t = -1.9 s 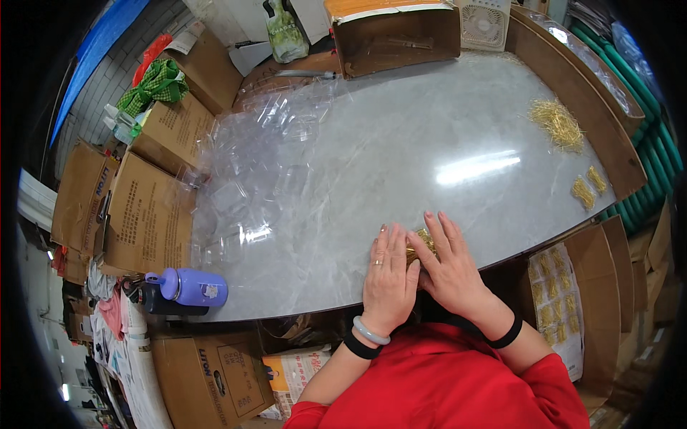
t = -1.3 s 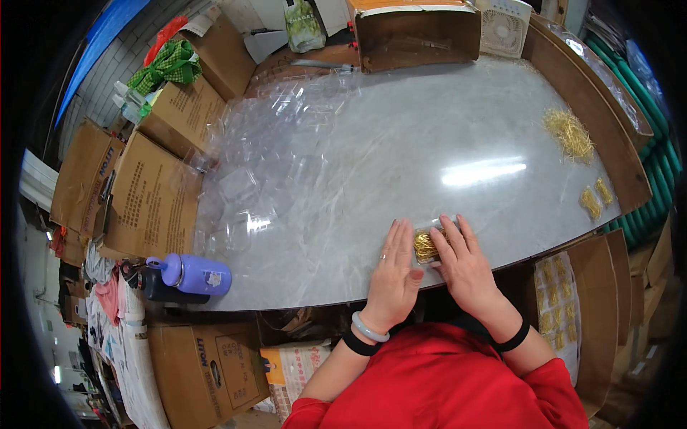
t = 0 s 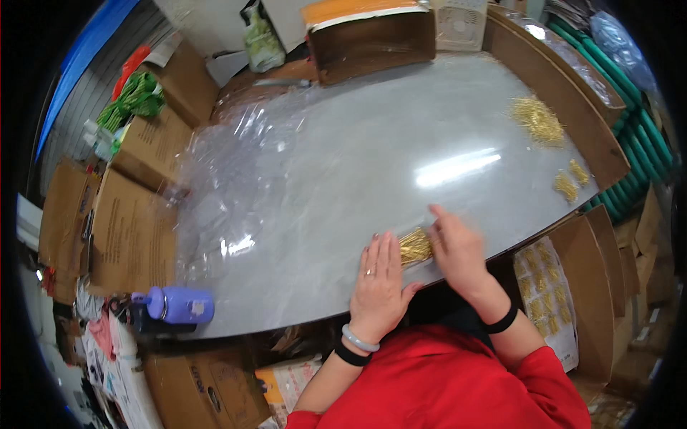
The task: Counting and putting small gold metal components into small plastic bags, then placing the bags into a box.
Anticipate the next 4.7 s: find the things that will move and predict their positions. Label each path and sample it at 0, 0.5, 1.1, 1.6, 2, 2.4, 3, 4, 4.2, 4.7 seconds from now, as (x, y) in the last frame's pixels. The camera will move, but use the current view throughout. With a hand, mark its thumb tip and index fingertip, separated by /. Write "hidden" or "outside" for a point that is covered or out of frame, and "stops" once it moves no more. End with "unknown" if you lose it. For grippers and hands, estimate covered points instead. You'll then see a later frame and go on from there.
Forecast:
clear plastic pack of gold pins: (415, 247) (535, 211) (551, 192) stops
large tangle of gold pins: (538, 120) (538, 120) (538, 120) (538, 120) (493, 111) (422, 132) (375, 111) (389, 120) (389, 89) (389, 56)
left hand: (419, 284)/(392, 240) (416, 292)/(379, 243) (410, 288)/(370, 242) (411, 287)/(371, 244) (414, 284)/(376, 245) (411, 277)/(378, 240) (339, 160)/(335, 158) (310, 159)/(320, 150) (310, 159)/(319, 150) (317, 158)/(329, 150)
right hand: (433, 233)/(433, 207) (542, 215)/(550, 201) (557, 203)/(566, 196) (558, 144)/(554, 132) (516, 145)/(497, 118) (432, 156)/(414, 136) (408, 92)/(390, 90) (417, 92)/(391, 89) (407, 73)/(383, 73) (405, 38)/(388, 39)

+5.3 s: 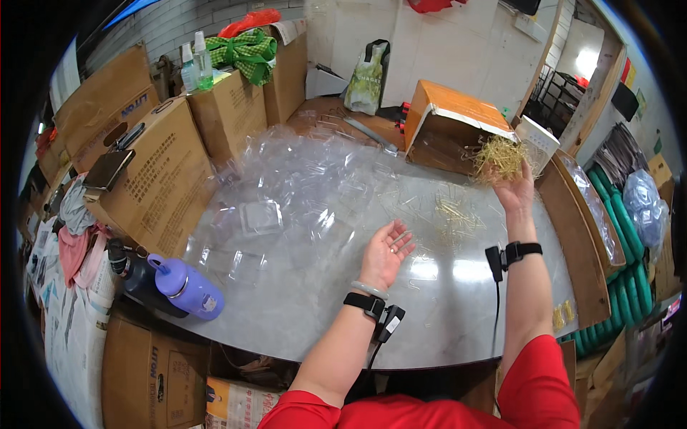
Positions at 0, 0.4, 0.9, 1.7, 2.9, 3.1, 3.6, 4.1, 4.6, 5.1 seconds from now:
large tangle of gold pins: (497, 159) (470, 164) (455, 157) (527, 216) (528, 200) (525, 193) (516, 183) (491, 168) (503, 179) (512, 164)
right hand: (517, 155)/(503, 150) (492, 150)/(476, 146) (469, 151)/(460, 149) (533, 209)/(529, 210) (533, 192)/(530, 194) (532, 187)/(532, 187) (528, 184)/(523, 184) (500, 166)/(504, 160) (512, 182)/(514, 182) (534, 164)/(522, 156)

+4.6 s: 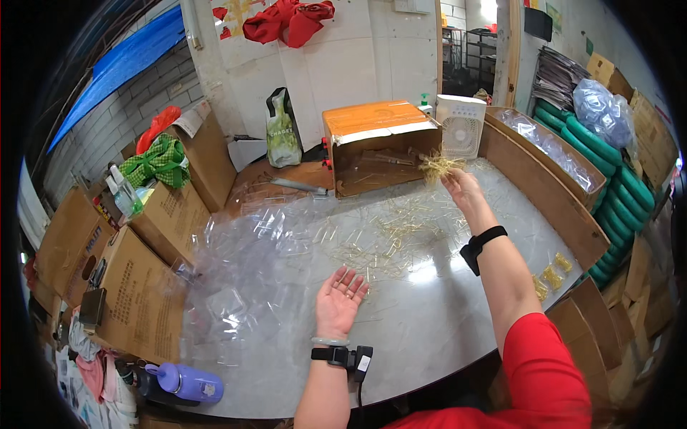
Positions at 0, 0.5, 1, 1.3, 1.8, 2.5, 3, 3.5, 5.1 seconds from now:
large tangle of gold pins: (440, 167) (437, 152) (421, 162) (457, 175) (440, 233) (413, 250) stops
small bunch of gold pins: hidden hidden hidden hidden hidden (429, 269) (451, 260) (400, 323) (400, 327)
left hand: (332, 273)/(345, 268) (334, 274)/(346, 269) (335, 274)/(346, 269) (335, 272)/(348, 267) (285, 277)/(290, 272) (455, 366)/(462, 339) (453, 369)/(463, 341) (453, 365)/(460, 338) (380, 353)/(354, 334)
right hand: (449, 166)/(452, 165) (458, 141)/(444, 139) (431, 153)/(430, 150) (461, 167)/(455, 164) (445, 215)/(440, 209) (425, 270)/(417, 261) (454, 254)/(449, 247) (414, 322)/(400, 320) (408, 339)/(396, 330)

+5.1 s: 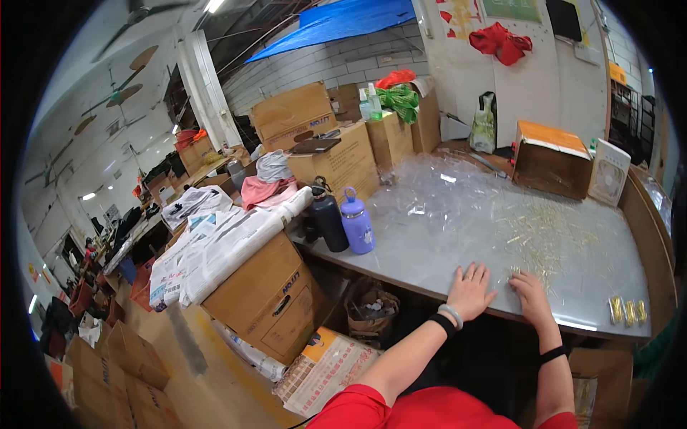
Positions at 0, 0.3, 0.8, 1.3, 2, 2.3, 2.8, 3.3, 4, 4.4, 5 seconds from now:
small bunch of gold pins: (515, 278) (522, 272) (503, 283) (518, 280) (502, 293) (497, 291) (506, 295) (504, 296) (499, 297) (502, 299) (498, 295)
left hand: (492, 291)/(484, 267) (491, 298)/(484, 274) (476, 304)/(473, 277) (484, 299)/(480, 274) (492, 311)/(483, 279) (491, 315)/(491, 278) (497, 315)/(504, 283) (496, 311)/(504, 284) (495, 315)/(501, 282) (490, 310)/(505, 283) (490, 311)/(497, 279)
right hand: (515, 293)/(511, 280) (505, 293)/(508, 277) (500, 295)/(498, 284) (509, 287)/(523, 266) (518, 310)/(523, 289) (506, 301)/(507, 285) (519, 306)/(520, 295) (517, 302)/(526, 282) (505, 304)/(509, 283) (507, 312)/(510, 289) (510, 306)/(514, 299)

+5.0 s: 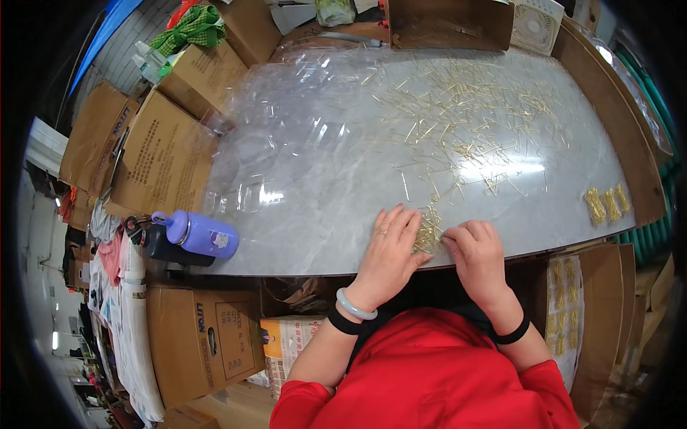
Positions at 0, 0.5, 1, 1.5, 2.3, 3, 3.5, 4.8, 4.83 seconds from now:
small bunch of gold pins: (427, 233) (416, 242) (422, 238) (429, 235) (428, 237) (429, 238) (427, 241) (402, 244) (403, 242)
left hand: (424, 256)/(418, 213) (403, 254)/(390, 207) (408, 252)/(408, 222) (417, 259)/(416, 216) (417, 252)/(418, 212) (424, 254)/(424, 210) (425, 253)/(425, 210) (395, 261)/(395, 226) (395, 259)/(395, 227)
right hand: (450, 243)/(453, 234) (437, 262)/(433, 220) (430, 260)/(430, 213) (447, 249)/(442, 216) (435, 252)/(437, 209) (439, 251)/(430, 221) (445, 244)/(432, 215) (419, 261)/(411, 228) (418, 262)/(411, 229)

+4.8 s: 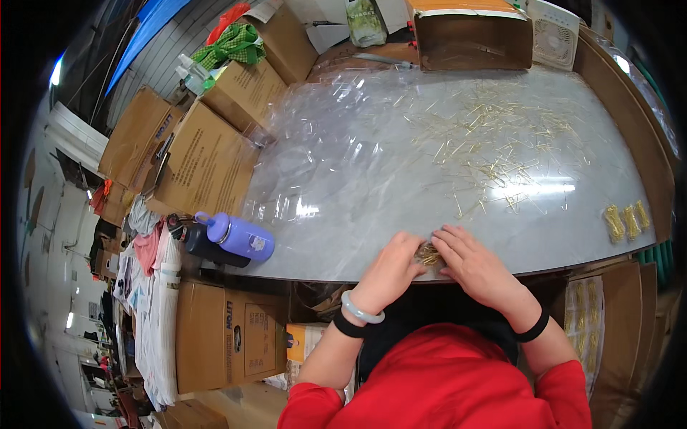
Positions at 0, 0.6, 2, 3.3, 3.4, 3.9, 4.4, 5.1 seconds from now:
small bunch of gold pins: (428, 253) (445, 246) (459, 250) (437, 266) (444, 269) (453, 257) stops
small clear plastic pack: hidden hidden (427, 303) (438, 260) (440, 253) (455, 254) stops
left hand: (420, 269)/(422, 239) (436, 260)/(435, 229) (408, 302)/(400, 305) (418, 231)/(430, 241) (438, 245)/(431, 234) (453, 277)/(437, 240) (456, 275)/(445, 244) (459, 275)/(444, 242)
right hand: (442, 273)/(436, 241) (461, 260)/(455, 236) (473, 258)/(465, 238) (446, 268)/(435, 256) (449, 266)/(440, 251) (473, 266)/(475, 243) (474, 233)/(475, 225) (479, 259)/(478, 252)

